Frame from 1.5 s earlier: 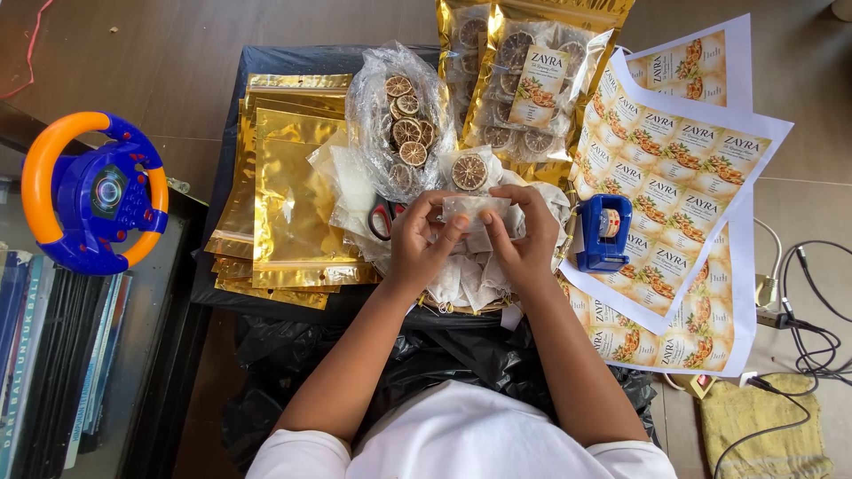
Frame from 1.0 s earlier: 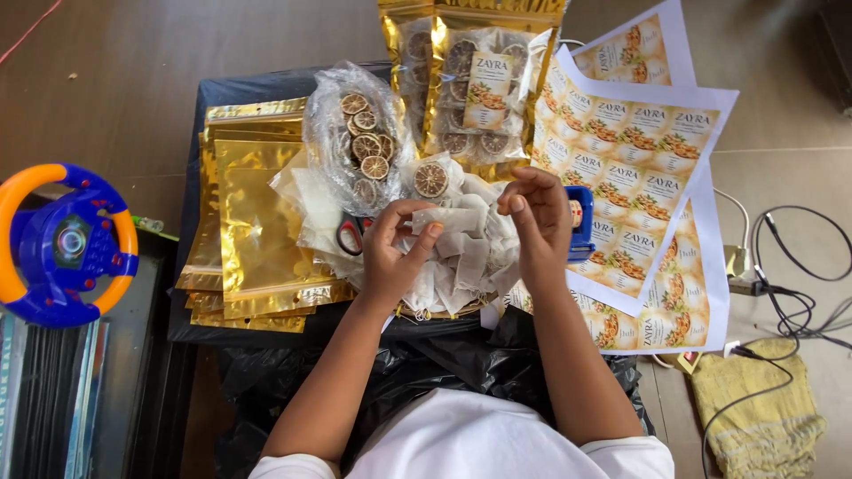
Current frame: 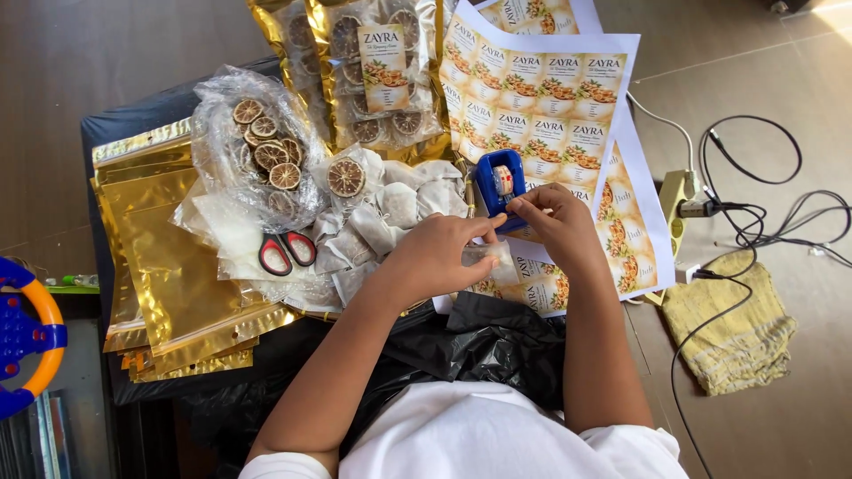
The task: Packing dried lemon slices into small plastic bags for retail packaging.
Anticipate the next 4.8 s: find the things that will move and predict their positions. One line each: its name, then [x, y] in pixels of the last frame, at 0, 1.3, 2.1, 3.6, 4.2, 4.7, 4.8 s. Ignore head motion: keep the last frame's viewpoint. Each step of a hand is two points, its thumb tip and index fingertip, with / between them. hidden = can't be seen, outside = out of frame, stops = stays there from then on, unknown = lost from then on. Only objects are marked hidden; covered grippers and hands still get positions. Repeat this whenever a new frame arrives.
small clear packet with tea bag and dried lemon slice: [493, 259] [488, 264] [371, 211] [365, 224] [340, 223] [325, 232] [327, 236]
left hand: [491, 265]/[489, 254] [488, 272]/[486, 258] [362, 215]/[359, 196] [349, 221]/[357, 207] [335, 232]/[336, 218] [337, 241]/[337, 207] [341, 252]/[308, 184]
right hand: [511, 197]/[510, 208] [518, 232]/[526, 238] [377, 232]/[401, 154] [384, 194]/[385, 209] [372, 229]/[343, 210] [360, 235]/[349, 229] [361, 233]/[355, 228]

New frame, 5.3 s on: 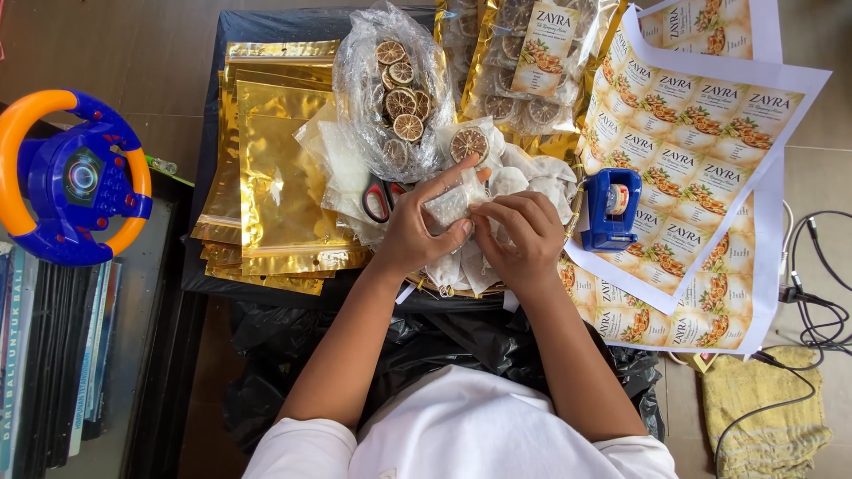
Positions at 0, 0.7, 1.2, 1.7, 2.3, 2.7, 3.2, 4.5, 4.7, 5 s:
small clear packet with tea bag and dried lemon slice: [454, 204] [459, 206] [468, 208] [481, 204] [481, 191] [481, 198] [478, 211] [481, 216] stops
left hand: [471, 224]/[478, 149] [465, 224]/[476, 154] [474, 223]/[472, 187] [478, 207]/[476, 190] [467, 203]/[464, 192] [461, 199]/[457, 193] [460, 192]/[464, 186] [475, 208]/[458, 213] [483, 212]/[479, 197] [475, 208]/[473, 204]
right hand: [481, 206]/[476, 206] [499, 202]/[493, 202] [491, 207]/[514, 183] [487, 206]/[492, 193] [480, 209]/[480, 200] [493, 202]/[523, 174] [503, 192]/[504, 188] [505, 200]/[504, 212] [510, 200]/[507, 212] [520, 200]/[510, 176]

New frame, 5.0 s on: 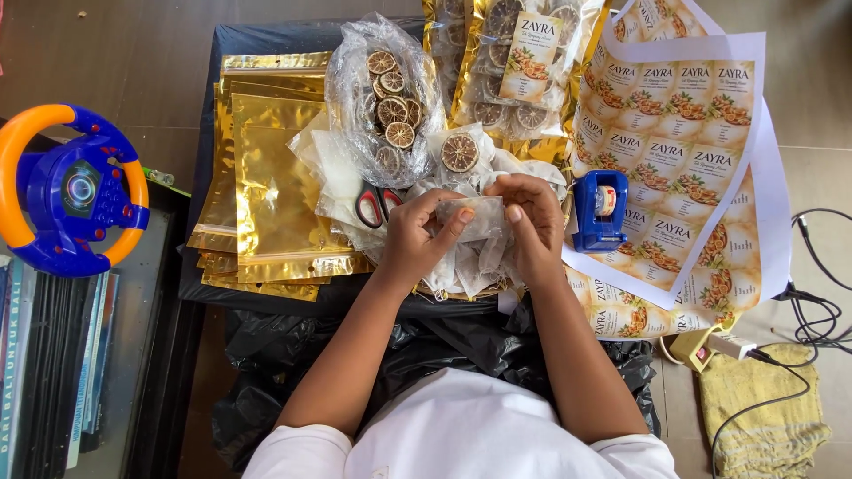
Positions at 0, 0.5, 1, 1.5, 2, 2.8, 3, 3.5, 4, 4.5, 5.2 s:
small clear packet with tea bag and dried lemon slice: [477, 218] [471, 215] [522, 226] [598, 268] [598, 278] [594, 279] [595, 280] [550, 218] [518, 207] [520, 207] [520, 214]
left hand: [466, 211]/[464, 206] [466, 216]/[468, 209] [512, 224]/[514, 211] [607, 265]/[607, 255] [604, 275]/[596, 266] [603, 279]/[592, 268] [606, 279]/[599, 268] [535, 214]/[547, 200] [501, 204]/[513, 188] [509, 208]/[519, 190] [520, 220]/[524, 202]
right hand: [509, 201]/[500, 178] [481, 213]/[506, 172] [585, 197]/[589, 187] [627, 216]/[616, 226] [630, 228]/[623, 241] [613, 249]/[618, 252] [612, 257]/[617, 258] [582, 235]/[584, 225] [508, 233]/[559, 177] [515, 227]/[548, 207] [516, 225]/[549, 221]

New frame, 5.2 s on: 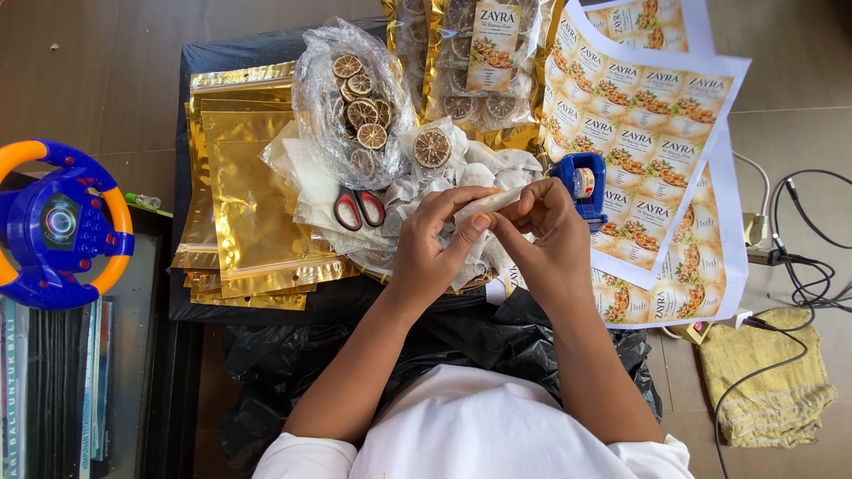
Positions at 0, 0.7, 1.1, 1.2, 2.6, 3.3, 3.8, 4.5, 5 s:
small clear packet with tea bag and dried lemon slice: [487, 206] [456, 198] [455, 177] [440, 177] [439, 199] [443, 198] [443, 198] [453, 193] [442, 203]
left hand: [485, 213]/[489, 194] [444, 188]/[460, 171] [454, 213]/[443, 166] [436, 201]/[423, 161] [421, 193]/[417, 199] [431, 195]/[425, 193] [419, 190]/[423, 195] [432, 194]/[427, 196] [429, 199]/[429, 190]
right hand: [486, 217]/[519, 210] [464, 209]/[482, 194] [443, 215]/[440, 199] [435, 223]/[425, 209] [460, 192]/[465, 196] [468, 183]/[469, 188] [468, 184]/[471, 187] [479, 179]/[480, 184] [467, 188]/[468, 190]

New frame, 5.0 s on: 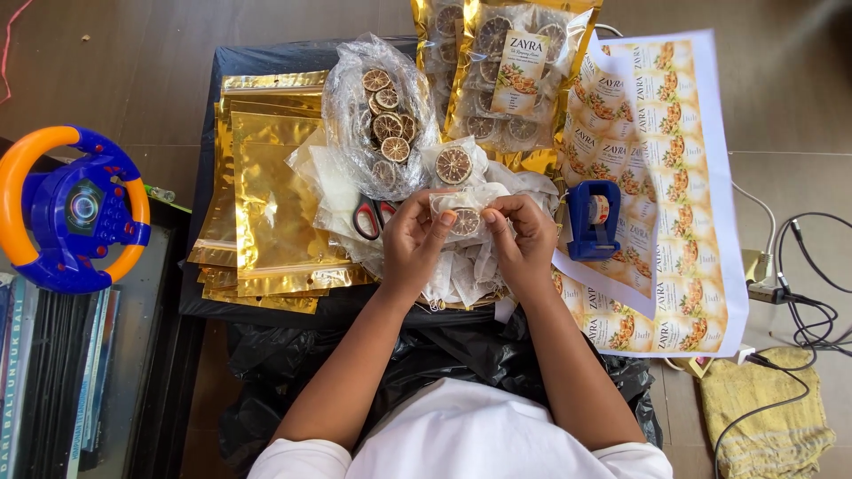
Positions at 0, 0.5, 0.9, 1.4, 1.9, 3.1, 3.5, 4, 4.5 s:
small clear packet with tea bag and dried lemon slice: [463, 218] [463, 217] [465, 216] [484, 225] [466, 218] [463, 214] [465, 208] [560, 167] [520, 147]
left hand: [452, 213]/[452, 204] [447, 207]/[445, 219] [445, 208]/[440, 224] [471, 226]/[460, 226] [449, 208]/[446, 216] [443, 205]/[443, 218] [462, 218]/[451, 212] [439, 206]/[439, 175] [437, 208]/[441, 172]
right hand: [488, 205]/[489, 207] [490, 204]/[490, 206] [488, 201]/[490, 205] [509, 196]/[501, 212] [495, 202]/[493, 207] [472, 220]/[484, 209] [473, 216]/[487, 214] [571, 181]/[566, 167] [529, 159]/[560, 134]

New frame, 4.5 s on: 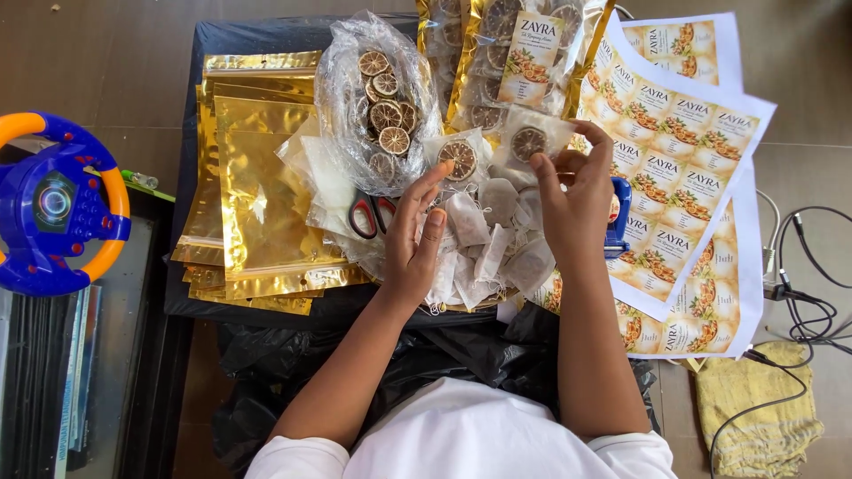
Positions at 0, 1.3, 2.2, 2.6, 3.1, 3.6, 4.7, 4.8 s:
small empty dotted clear plastic bag: hidden hidden hidden hidden [317, 175] [319, 167] [451, 192] [453, 199]
left hand: [441, 209]/[445, 170] [472, 228]/[494, 225] [291, 206]/[281, 185] [306, 210]/[286, 163] [346, 208]/[312, 156] [356, 211]/[341, 187] [457, 198]/[428, 145] [465, 202]/[448, 168]
right hand: [539, 154]/[574, 128] [499, 178]/[522, 132] [354, 222]/[350, 203] [323, 207]/[322, 195] [337, 199]/[345, 195] [337, 176]/[351, 184] [486, 172]/[486, 165] [487, 174]/[487, 164]

